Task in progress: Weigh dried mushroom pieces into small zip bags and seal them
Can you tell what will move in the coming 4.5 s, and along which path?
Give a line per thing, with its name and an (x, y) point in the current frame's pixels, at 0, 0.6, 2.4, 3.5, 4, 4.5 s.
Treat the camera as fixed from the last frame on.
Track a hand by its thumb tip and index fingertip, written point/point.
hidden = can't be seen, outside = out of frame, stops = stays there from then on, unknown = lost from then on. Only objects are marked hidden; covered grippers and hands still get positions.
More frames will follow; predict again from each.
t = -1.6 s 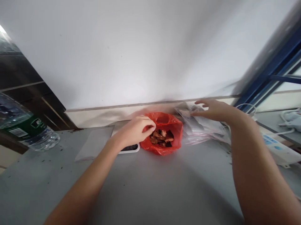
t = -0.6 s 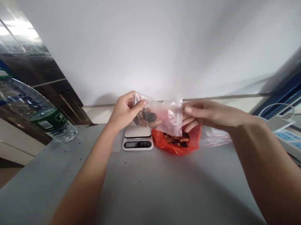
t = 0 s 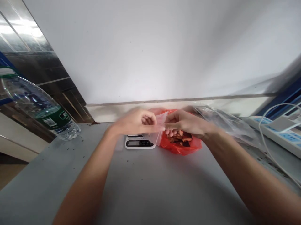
small clear zip bag: (153, 128) (151, 129) (177, 117) (156, 112) (109, 111) (102, 140)
left hand: (165, 127)/(153, 130) (155, 130)/(153, 138) (171, 104)/(172, 101) (141, 87)/(139, 104) (96, 99)/(100, 109) (111, 126)/(112, 128)
right hand: (160, 132)/(172, 132) (154, 133)/(163, 135) (188, 122)/(190, 117) (168, 114)/(182, 117) (138, 108)/(137, 110) (107, 151)/(111, 153)

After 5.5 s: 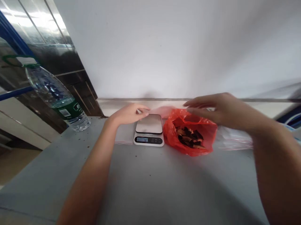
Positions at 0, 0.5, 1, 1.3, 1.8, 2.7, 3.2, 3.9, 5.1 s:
small clear zip bag: hidden (227, 116) (207, 107) (175, 106) (167, 122) (164, 117) (170, 113) (189, 109) (204, 107)
left hand: (149, 114)/(151, 111) (172, 128)/(175, 126) (184, 108)/(181, 94) (162, 91)/(159, 99) (172, 119)/(163, 122) (159, 119)/(157, 126) (169, 101)/(169, 106) (173, 94)/(171, 103) (185, 96)/(171, 73)
right hand: (188, 111)/(183, 111) (236, 117)/(237, 118) (207, 98)/(225, 90) (185, 110)/(190, 109) (171, 124)/(179, 123) (169, 124)/(177, 125) (171, 124)/(162, 107) (211, 109)/(228, 116) (217, 100)/(223, 105)

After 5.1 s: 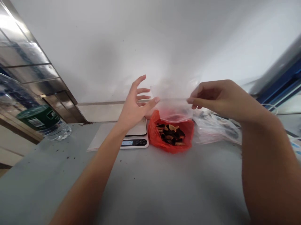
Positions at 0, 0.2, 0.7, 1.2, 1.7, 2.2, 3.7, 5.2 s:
small clear zip bag: (173, 109) (169, 105) (142, 104) (88, 115) (99, 138) (98, 136) stops
small clear zip bag: hidden hidden hidden hidden hidden hidden (156, 124) (149, 126)
left hand: (159, 99)/(146, 77) (159, 104)/(153, 79) (125, 89)/(119, 100) (75, 107)/(80, 111) (114, 130)/(115, 129) (131, 122)/(134, 117) (145, 97)/(141, 105) (157, 130)/(150, 131)
right hand: (184, 102)/(192, 105) (178, 102)/(179, 106) (159, 105)/(165, 110) (107, 117)/(104, 119) (102, 154)/(104, 155) (166, 117)/(163, 117) (160, 118)/(161, 103) (155, 125)/(159, 126)

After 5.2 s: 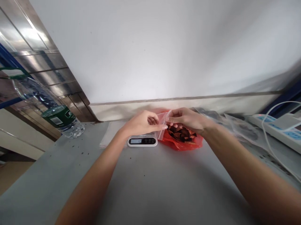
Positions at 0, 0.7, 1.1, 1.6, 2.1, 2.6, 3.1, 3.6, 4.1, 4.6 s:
small clear zip bag: (159, 124) (160, 119) (158, 116) (153, 117) (154, 118) (152, 118) (162, 110) (179, 113) (184, 96) (113, 118)
left hand: (167, 128)/(159, 130) (156, 126)/(154, 133) (151, 111)/(151, 118) (151, 114)/(148, 121) (151, 114)/(146, 121) (152, 112)/(150, 122) (149, 101)/(152, 104) (170, 101)/(169, 105) (174, 85)/(176, 89) (107, 114)/(106, 116)
right hand: (165, 123)/(169, 125) (163, 125)/(179, 126) (162, 119)/(170, 121) (173, 113)/(165, 106) (168, 116)/(163, 110) (160, 116)/(160, 120) (168, 125)/(158, 94) (198, 121)/(187, 119) (198, 113)/(186, 100) (138, 111)/(141, 109)

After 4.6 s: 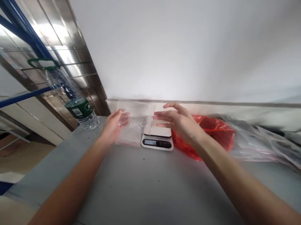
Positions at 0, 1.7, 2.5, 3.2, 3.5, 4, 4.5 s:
small clear zip bag: (134, 116) hidden (131, 130) stops
right hand: (159, 111)/(161, 109) (170, 148)/(166, 149) (170, 147)/(167, 150) (178, 143)/(171, 134) (185, 151)/(186, 134) (176, 147)/(189, 135) (171, 144)/(188, 138)

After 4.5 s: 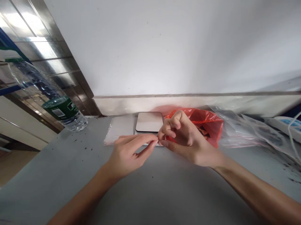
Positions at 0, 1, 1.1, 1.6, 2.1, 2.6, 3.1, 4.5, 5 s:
small clear zip bag: hidden hidden hidden hidden hidden hidden hidden (246, 118) (235, 117)
left hand: (152, 138)/(154, 143) (151, 140)/(154, 149) (151, 140)/(154, 150) (150, 139)/(154, 149) (152, 139)/(156, 143) (152, 140)/(153, 147) (151, 139)/(154, 149) (195, 127)/(191, 129) (201, 116)/(194, 95)
right hand: (162, 139)/(179, 132) (161, 144)/(173, 137) (161, 144)/(172, 137) (161, 141)/(171, 133) (162, 141)/(174, 135) (162, 142)/(170, 137) (163, 143)/(168, 139) (253, 122)/(253, 120) (240, 104)/(248, 96)

